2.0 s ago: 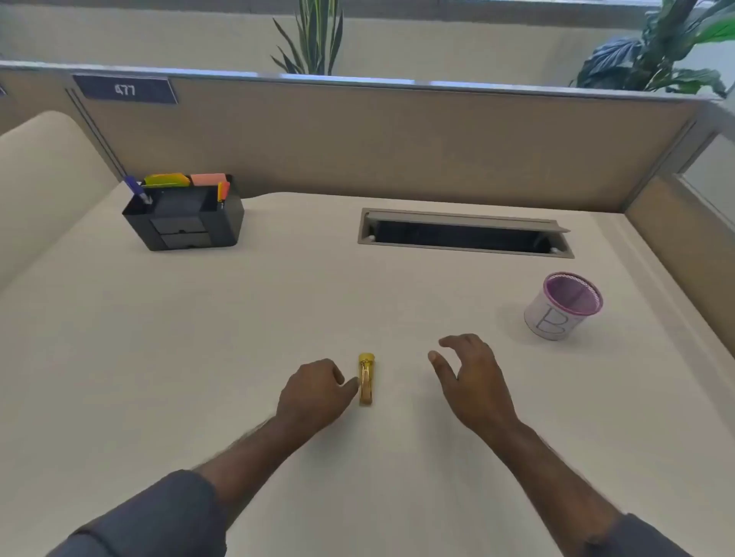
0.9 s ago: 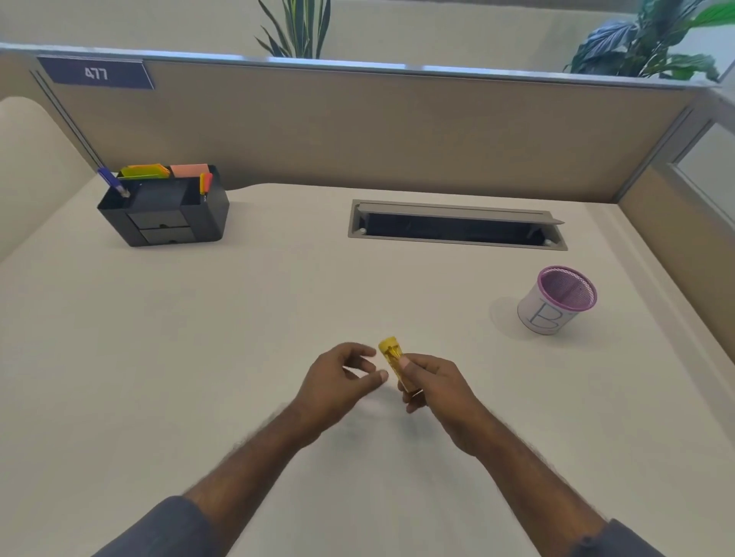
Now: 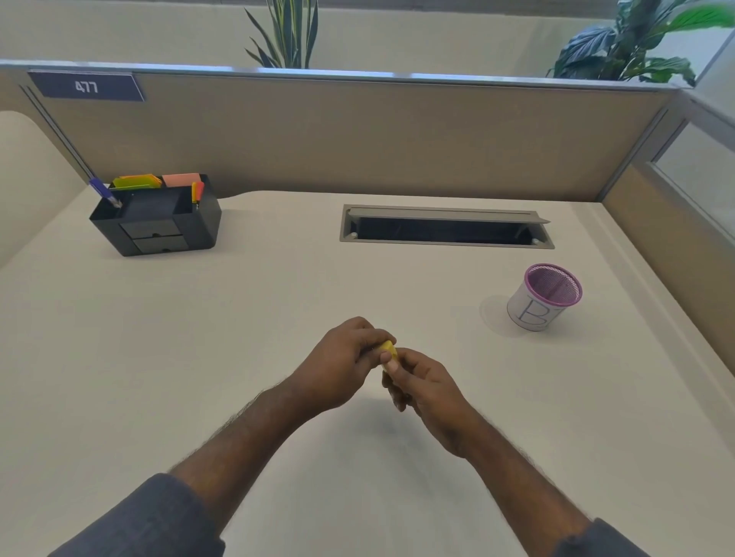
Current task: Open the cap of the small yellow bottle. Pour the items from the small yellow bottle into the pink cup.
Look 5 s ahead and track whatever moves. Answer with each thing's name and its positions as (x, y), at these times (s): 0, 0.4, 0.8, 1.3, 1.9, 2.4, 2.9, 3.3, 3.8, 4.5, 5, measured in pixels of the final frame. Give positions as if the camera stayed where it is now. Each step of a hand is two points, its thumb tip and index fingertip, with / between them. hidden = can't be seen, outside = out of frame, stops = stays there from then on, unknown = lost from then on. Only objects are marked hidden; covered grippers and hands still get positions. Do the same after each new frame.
small yellow bottle: (393, 359) (395, 357) (399, 355) (398, 360) (408, 368) (415, 367) (422, 369) (469, 346) (556, 301) (578, 286) (587, 271)
yellow bottle cap: (388, 346) (390, 343) (391, 337) (384, 338) (350, 356) (346, 369) stops
left hand: (386, 348)/(394, 342) (384, 345)/(396, 346) (388, 338)/(395, 333) (376, 336)/(389, 330) (357, 366)/(358, 346) (350, 377)/(343, 359) (424, 368)/(413, 352) (484, 350)/(479, 347) (565, 313)/(559, 310) (530, 332)/(493, 283) (515, 336)/(483, 293)
right hand: (385, 360)/(374, 371) (388, 352)/(381, 367) (388, 361)/(379, 363) (392, 374)/(383, 363) (401, 368)/(393, 357) (408, 370)/(404, 352) (419, 371)/(426, 357) (467, 372)/(475, 351) (556, 322)/(563, 309) (579, 288)/(582, 278) (581, 268)/(585, 263)

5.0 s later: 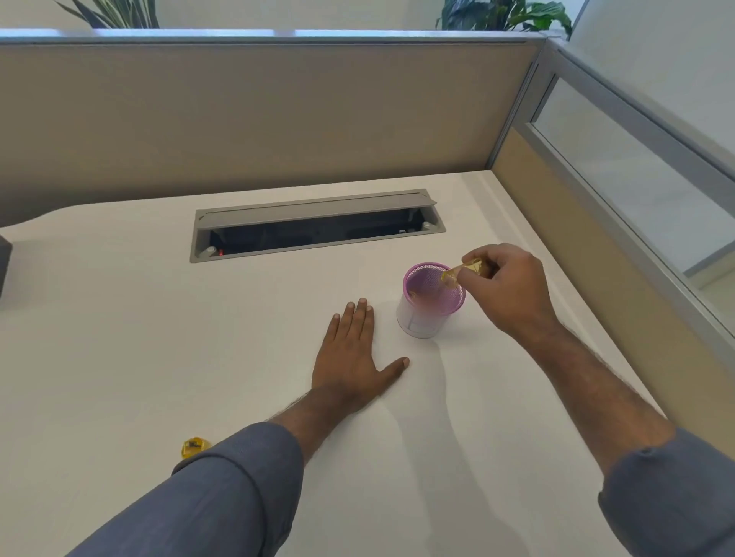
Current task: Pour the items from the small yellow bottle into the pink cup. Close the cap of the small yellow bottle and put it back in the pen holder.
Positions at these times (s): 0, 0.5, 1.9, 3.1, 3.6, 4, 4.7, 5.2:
small yellow bottle: (464, 272) (459, 281) (378, 308) (225, 430) (223, 427) (215, 441) (220, 442) (214, 445)
yellow bottle cap: (195, 448) (195, 448) (195, 448) (192, 447) (172, 434) (167, 434) (173, 437) (181, 437)
left hand: (403, 354)/(367, 303) (403, 354)/(366, 303) (270, 360)/(262, 336) (194, 459)/(187, 442) (173, 459)/(177, 436) (166, 462)/(161, 426) (158, 461)/(172, 427) (168, 459)/(183, 425)
right hand: (457, 271)/(462, 262) (449, 282)/(453, 274) (380, 336)/(377, 317) (239, 454)/(233, 432) (250, 440)/(230, 418) (248, 434)/(219, 437) (253, 431)/(225, 428) (245, 438)/(218, 430)

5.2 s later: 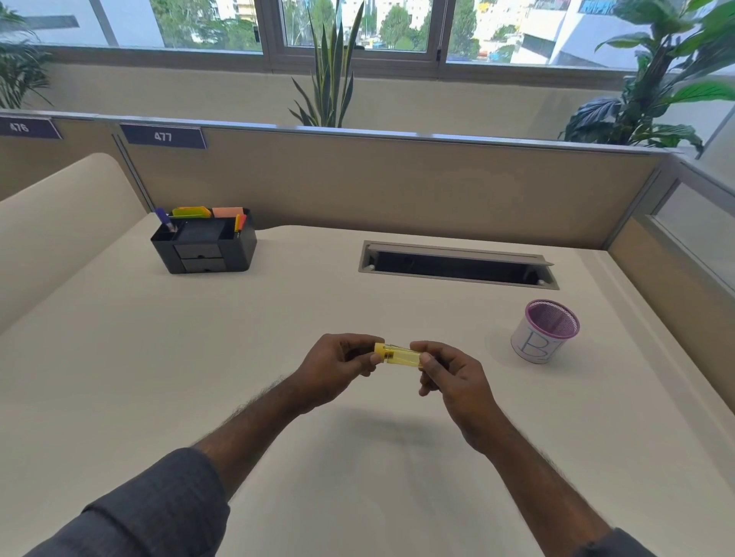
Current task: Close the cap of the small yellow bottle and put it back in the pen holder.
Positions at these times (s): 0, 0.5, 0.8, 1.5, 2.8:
small yellow bottle: (403, 357) (401, 360) (397, 362) (384, 365) (234, 244)
yellow bottle cap: (380, 350) (379, 356) (376, 357) (364, 358) (226, 228)
left hand: (376, 356)/(385, 342) (376, 357)/(387, 349) (373, 357)/(386, 356) (360, 360)/(371, 352) (232, 237)/(228, 231)
right hand: (423, 357)/(409, 347) (416, 371)/(412, 352) (412, 375)/(409, 353) (399, 373)/(394, 359) (231, 249)/(238, 245)

